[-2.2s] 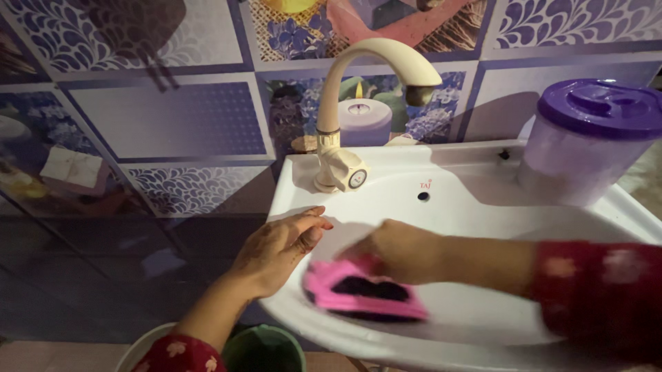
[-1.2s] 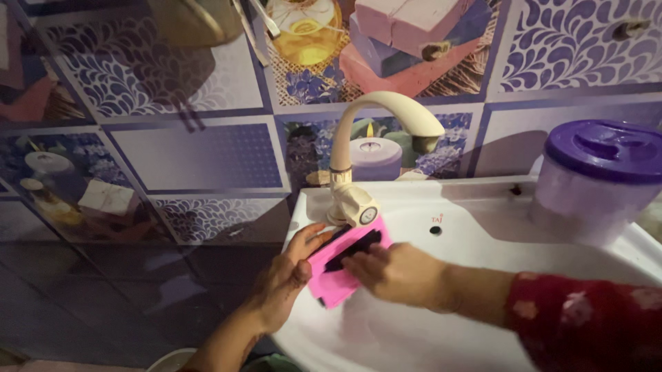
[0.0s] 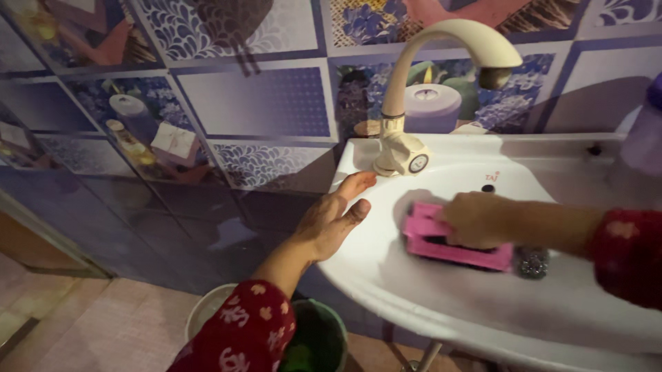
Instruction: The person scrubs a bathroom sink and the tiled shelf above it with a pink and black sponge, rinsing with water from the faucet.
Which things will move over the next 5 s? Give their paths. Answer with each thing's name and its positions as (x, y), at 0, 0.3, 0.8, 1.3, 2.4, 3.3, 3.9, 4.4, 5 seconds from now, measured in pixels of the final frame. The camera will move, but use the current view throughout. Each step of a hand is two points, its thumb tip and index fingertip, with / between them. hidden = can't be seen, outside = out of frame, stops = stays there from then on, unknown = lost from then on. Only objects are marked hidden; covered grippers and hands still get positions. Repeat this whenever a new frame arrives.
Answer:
pink and black scrub sponge with handle: (457, 242) (479, 281) (527, 317) (475, 322) outside (633, 302) (624, 300) (548, 315) (376, 266)
steel wool scrubber: (532, 261) (574, 291) (618, 303) (605, 333) (465, 253) stops
left hand: (366, 203)/(371, 176) (362, 201)/(372, 176) (343, 200)/(364, 171) (337, 201)/(364, 173) (362, 206)/(379, 185) (353, 202)/(376, 183) (368, 207)/(379, 190) (361, 208)/(377, 188) (321, 208)/(310, 152)
right hand: (454, 237)/(452, 229) (439, 258)/(441, 255) (478, 288)/(450, 292) (403, 284)/(384, 285) (599, 326)/(556, 305) (569, 274)/(559, 278) (491, 256)/(475, 240) (529, 299)/(534, 287) (386, 250)/(365, 231)

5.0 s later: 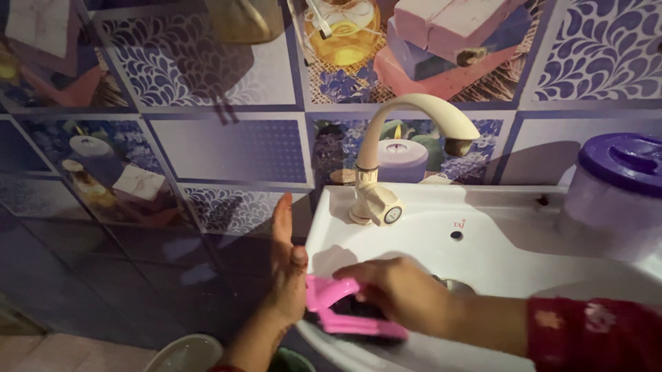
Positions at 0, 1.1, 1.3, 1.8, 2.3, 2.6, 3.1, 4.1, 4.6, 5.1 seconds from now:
pink and black scrub sponge with handle: (352, 310) (478, 218) (507, 85) (465, 162) (467, 127) (435, 139) (444, 155) (482, 161) (468, 147) (467, 128)
left hand: (298, 254)/(286, 195) (346, 249)/(332, 194) (390, 235)/(372, 158) (424, 203)/(396, 120) (384, 233)/(352, 170) (370, 252)/(338, 200) (365, 239)/(332, 191) (357, 241)/(325, 186) (360, 244)/(327, 185) (386, 276)/(363, 192)
right hand: (360, 292)/(340, 274) (494, 225)/(490, 199) (518, 107)/(512, 62) (455, 196)/(440, 170) (462, 160)/(445, 143) (425, 164)/(407, 148) (435, 183)/(409, 156) (469, 192)/(441, 159) (459, 172)/(444, 147) (450, 143)/(456, 106)

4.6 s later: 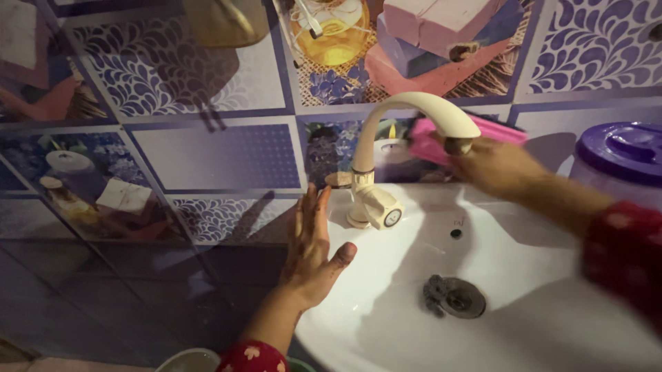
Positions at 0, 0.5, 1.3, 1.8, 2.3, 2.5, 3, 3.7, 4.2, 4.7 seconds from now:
pink and black scrub sponge with handle: (465, 142) (464, 124) (479, 123) (502, 108) (511, 104) (498, 96) (439, 91) (422, 80) (483, 97) (455, 187)
left hand: (359, 248)/(322, 187) (387, 279)/(359, 193) (385, 278)/(359, 196) (381, 275)/(354, 193) (382, 272)/(350, 191) (380, 278)/(343, 200) (330, 230)/(329, 204) (341, 240)/(334, 210) (362, 262)/(329, 205) (357, 264)/(330, 208)
right hand: (457, 168)/(441, 143) (447, 139)/(451, 101) (451, 133)/(450, 100) (503, 91)/(530, 63) (526, 82)/(557, 63) (488, 104)/(507, 66) (396, 125)/(401, 71) (393, 122)/(377, 70) (457, 135)/(439, 88) (423, 197)/(417, 175)

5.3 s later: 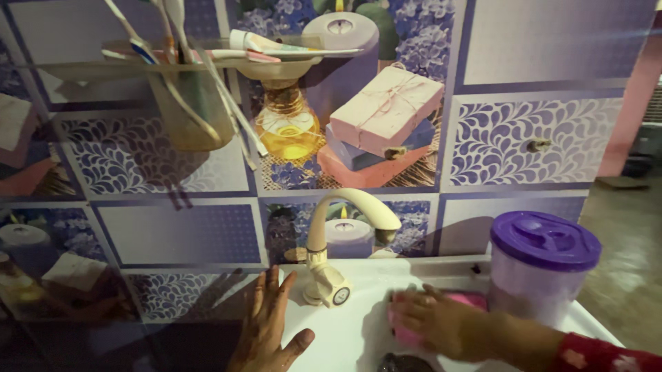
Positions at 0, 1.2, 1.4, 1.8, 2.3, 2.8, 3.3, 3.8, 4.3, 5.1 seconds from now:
pink and black scrub sponge with handle: (437, 318) outside outside (448, 361) (510, 309) (520, 296) (515, 291) (517, 305) (500, 325) (458, 366)
plastic container with purple lid: (538, 269) (356, 335) (279, 315) (275, 272) (286, 271) (276, 274) stops
left hand: (311, 332)/(287, 275) outside/(314, 278) (306, 331)/(228, 267) (308, 300)/(223, 252) (317, 305)/(218, 260) outside/(413, 320) outside/(370, 332) outside/(368, 337) outside/(364, 335) outside/(357, 330)
right hand: (418, 341)/(387, 311) (376, 371)/(352, 310) (346, 363)/(311, 267) (452, 370)/(422, 329) (520, 310)/(484, 286) (516, 299)/(479, 278) (513, 282)/(482, 265) (521, 301)/(480, 287) (512, 345)/(469, 323) (444, 366)/(419, 353)

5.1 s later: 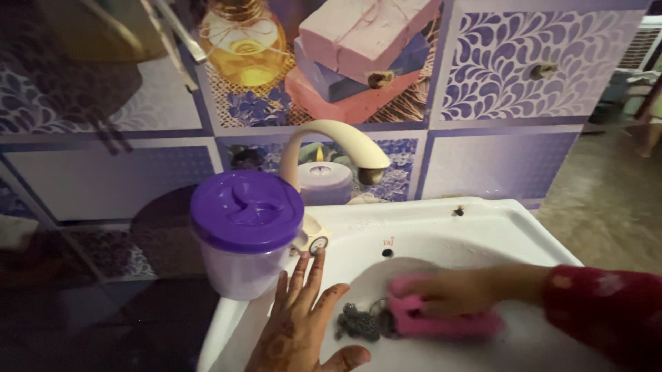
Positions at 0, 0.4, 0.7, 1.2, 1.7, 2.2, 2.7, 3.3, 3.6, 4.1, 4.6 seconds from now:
pink and black scrub sponge with handle: (443, 312) (373, 349) (501, 358) outside outside outside outside (607, 263) (549, 243) (472, 238) (476, 244)
left hand: (364, 353)/(339, 284) (364, 349)/(338, 283) (364, 342)/(338, 281) (278, 365)/(301, 312) (212, 343)/(295, 300) outside/(356, 343) outside/(472, 334) (483, 366)/(427, 315) (487, 362)/(420, 315) (494, 366)/(427, 318) outside/(403, 330)
right hand: (429, 314)/(403, 302) (360, 335)/(347, 326) (465, 342)/(450, 343) outside outside outside outside (582, 236)/(570, 224) (509, 233)/(491, 220) (442, 245)/(424, 237) (445, 242)/(425, 234)

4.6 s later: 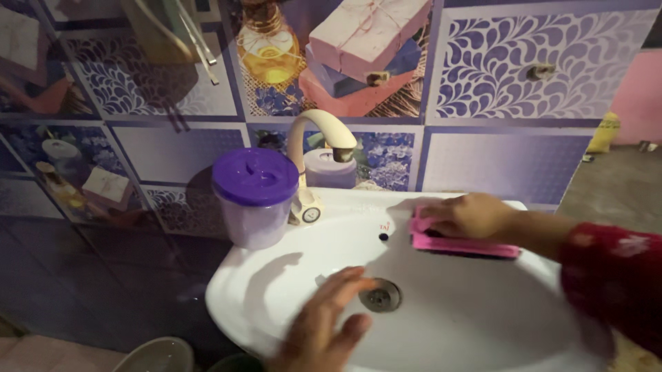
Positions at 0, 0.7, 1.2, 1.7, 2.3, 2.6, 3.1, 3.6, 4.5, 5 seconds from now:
pink and black scrub sponge with handle: (462, 234) (395, 225) (378, 235) (498, 94) (534, 144) (477, 155) (501, 118) (520, 46) (582, 138) (564, 132)
left hand: (370, 317)/(365, 285) (242, 238)/(273, 263) (270, 253)/(301, 275) (314, 193)/(308, 173) (427, 139)/(413, 68) (436, 151)/(456, 60) (433, 130)/(437, 37) (426, 134)/(397, 61) stops
right hand: (435, 229)/(419, 221) (376, 226)/(358, 216) (364, 225)/(364, 212) (483, 118)/(477, 77) (511, 173)/(494, 143) (451, 183)/(432, 165) (464, 138)/(435, 114) (476, 61)/(460, 23) (566, 156)/(556, 132) (525, 155)/(515, 128)

